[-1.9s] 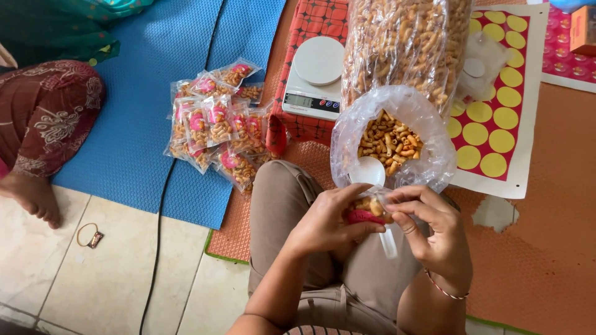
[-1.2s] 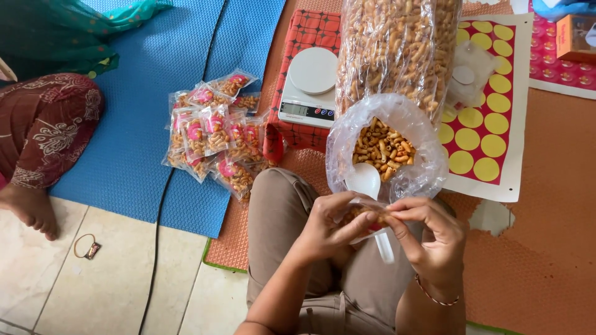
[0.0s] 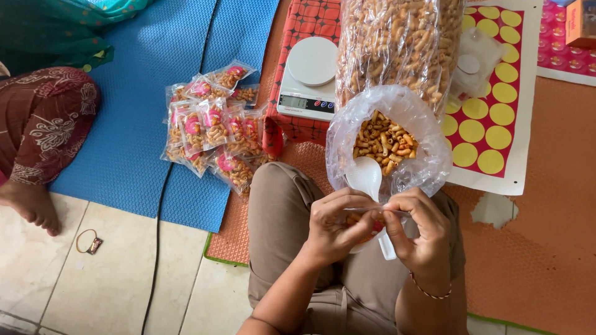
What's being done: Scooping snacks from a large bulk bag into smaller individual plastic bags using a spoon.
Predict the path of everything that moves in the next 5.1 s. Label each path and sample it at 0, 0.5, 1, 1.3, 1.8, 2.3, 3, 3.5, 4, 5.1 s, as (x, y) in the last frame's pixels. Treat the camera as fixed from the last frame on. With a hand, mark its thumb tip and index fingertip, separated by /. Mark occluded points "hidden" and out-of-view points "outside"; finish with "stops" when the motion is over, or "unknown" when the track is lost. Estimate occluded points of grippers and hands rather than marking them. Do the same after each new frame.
filled snack pouch with pink label: (367, 221) (370, 223) (367, 224) (375, 217) (376, 202) (373, 204) (326, 173) (312, 53) (313, 64) (313, 64)
left hand: (375, 216)/(377, 208) (376, 221)/(377, 216) (366, 213)/(366, 199) (378, 231)/(370, 219) (374, 235)/(362, 188) (363, 227)/(351, 220) (322, 199)/(311, 174) (309, 62)/(300, 70) (294, 114)/(280, 102) (317, 97)/(306, 74)
right hand: (383, 214)/(386, 211) (383, 213)/(385, 215) (387, 208)/(390, 207) (404, 212)/(409, 178) (376, 218)/(385, 194) (368, 224)/(373, 202) (366, 214)/(369, 181) (399, 199)/(401, 177) (444, 187)/(447, 175) (441, 157)/(441, 163)

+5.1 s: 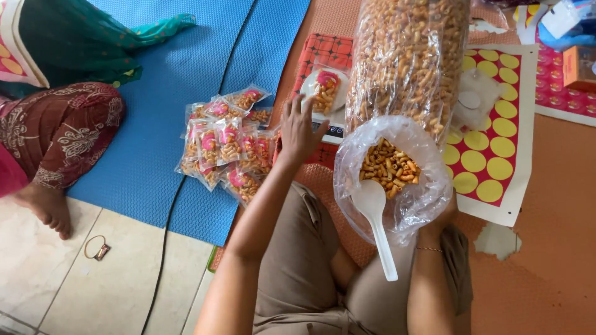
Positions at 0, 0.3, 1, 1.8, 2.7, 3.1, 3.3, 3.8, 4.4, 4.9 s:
filled snack pouch with pink label: (326, 91) (329, 91) (246, 105) (212, 142) stops
clear plastic pouch with pink label: hidden hidden hidden (466, 92) (386, 248) (370, 258) (367, 256) (364, 252) (364, 251) (353, 238)
left hand: (325, 121)/(315, 100) (337, 105)/(327, 78) (261, 114)/(250, 100) (288, 167)/(279, 150) (400, 259)/(379, 201) (373, 272)/(375, 218) (366, 265)/(365, 209) (356, 246)/(360, 210) (357, 253)/(366, 212) (343, 258)/(335, 199)
right hand: (441, 182)/(440, 187) (438, 183)/(439, 186) (450, 174)/(455, 172) (453, 113)/(452, 107) (401, 269)/(395, 246) (381, 264)/(377, 230) (380, 261)/(372, 233) (365, 262)/(373, 247) (363, 265)/(359, 245) (365, 263)/(374, 236)

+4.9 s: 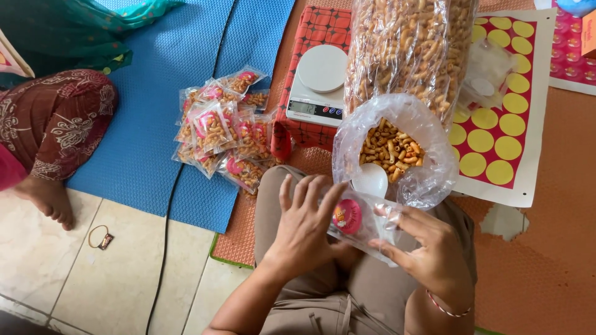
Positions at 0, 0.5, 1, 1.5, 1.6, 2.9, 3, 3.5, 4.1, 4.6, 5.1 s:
clear plastic pouch with pink label: (361, 220) (356, 228) (319, 184) (310, 156) (311, 156) (360, 267) (356, 261) (345, 218) (339, 212) (352, 215) (346, 208)
white plastic spoon: (373, 186) (373, 186) (373, 186) (370, 198) (371, 197) (391, 132) (394, 117) (365, 142) (367, 143) (380, 133) (380, 147)
left hand: (350, 241)/(342, 181) (364, 243)/(369, 201) (331, 193)/(323, 164) (327, 173)/(319, 137) (328, 179)/(320, 140) (373, 290)/(376, 254) (368, 283)/(370, 249) (363, 242)/(366, 207) (348, 224)/(328, 156) (358, 235)/(351, 199) (357, 230)/(347, 199)
right hand: (374, 245)/(383, 218) (369, 241)/(368, 235) (429, 233)/(422, 219) (396, 251)/(381, 215) (396, 251)/(382, 215) (389, 168)/(404, 131) (389, 150)/(402, 120) (375, 191)/(382, 154) (389, 204)/(392, 164) (391, 185)/(402, 150) (401, 213)/(407, 181)

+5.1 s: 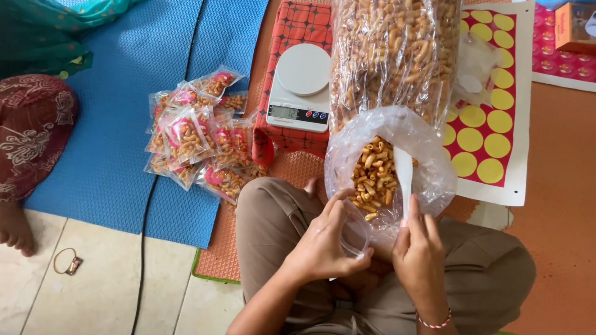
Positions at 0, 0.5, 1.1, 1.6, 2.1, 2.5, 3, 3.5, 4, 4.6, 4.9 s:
clear plastic pouch with pink label: (353, 231) (339, 235) (355, 201) (380, 197) (374, 196) (346, 196) (354, 198) (361, 202) (374, 201) (345, 189) (356, 195)
white plastic spoon: (405, 181) (394, 190) (418, 210) (440, 230) (430, 230) (417, 225) (404, 201) (425, 211) (431, 230) (412, 228) (401, 204)
left hand: (366, 254)/(354, 220) (372, 262)/(362, 173) (369, 216)/(357, 182) (396, 212)/(384, 173) (390, 210)/(376, 180) (364, 203)/(349, 172) (371, 207)/(356, 166) (375, 207)/(364, 177) (386, 212)/(378, 179) (360, 197)/(344, 159) (368, 206)/(356, 162)
right hand: (406, 229)/(412, 196) (399, 224)/(402, 199) (425, 249)/(434, 220) (454, 280)/(465, 251) (441, 277)/(455, 255) (424, 262)/(431, 241) (407, 234)/(418, 214) (431, 247)/(445, 226) (446, 278)/(455, 256) (426, 262)/(432, 242) (407, 235)/(417, 217)

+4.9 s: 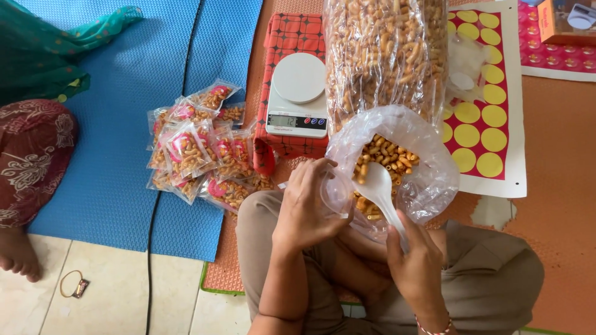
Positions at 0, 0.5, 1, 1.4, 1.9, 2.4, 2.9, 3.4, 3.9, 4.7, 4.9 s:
clear plastic pouch with pink label: (337, 194) (347, 202) (362, 201) (367, 200) (314, 195) (338, 205) (328, 204) (330, 196) (350, 203) (310, 186) (315, 189)
white plastic spoon: (385, 201) (409, 211) (422, 228) (418, 227) (400, 243) (383, 207) (384, 203) (396, 202) (444, 222) (399, 234) (387, 216)
left hand: (349, 204)/(334, 162) (357, 215)/(345, 168) (372, 211)/(365, 171) (375, 212)/(365, 170) (335, 197)/(326, 161) (352, 224)/(349, 163) (343, 218)/(338, 161) (341, 210)/(332, 169) (364, 215)/(353, 182) (334, 191)/(312, 167) (336, 197)/(316, 171)
right hand: (392, 231)/(400, 212) (421, 250)/(431, 229) (441, 274)/(449, 251) (441, 274)/(446, 256) (425, 277)/(427, 257) (396, 235)/(402, 216) (406, 237)/(408, 218) (429, 234)/(425, 217) (496, 280)/(486, 254) (416, 268)/(411, 252) (402, 241)/(399, 228)

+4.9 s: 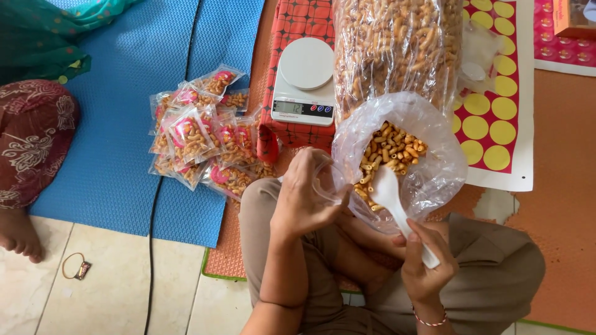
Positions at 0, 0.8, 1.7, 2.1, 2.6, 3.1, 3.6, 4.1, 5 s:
clear plastic pouch with pink label: (327, 179) (342, 184) (371, 197) (368, 197) (361, 210) (346, 200) (342, 186) (348, 194) (348, 195)
white plastic spoon: (397, 209) (398, 211) (444, 237) (431, 230) (390, 206) (405, 206) (412, 202) (434, 208) (433, 230)
left hand: (349, 187)/(329, 160) (357, 191)/(340, 160) (384, 209)/(373, 171) (379, 209)/(369, 173) (364, 229)/(364, 200) (357, 218)/(349, 162) (363, 204)/(344, 153) (354, 213)/(352, 169) (363, 203)/(352, 180)
right hand: (411, 234)/(408, 222) (435, 240)/(428, 226) (492, 296)/(487, 276) (459, 316)/(463, 303) (393, 232)/(393, 218) (419, 230)/(415, 216) (442, 234)/(436, 218) (479, 247)/(474, 230) (461, 306)/(459, 281)

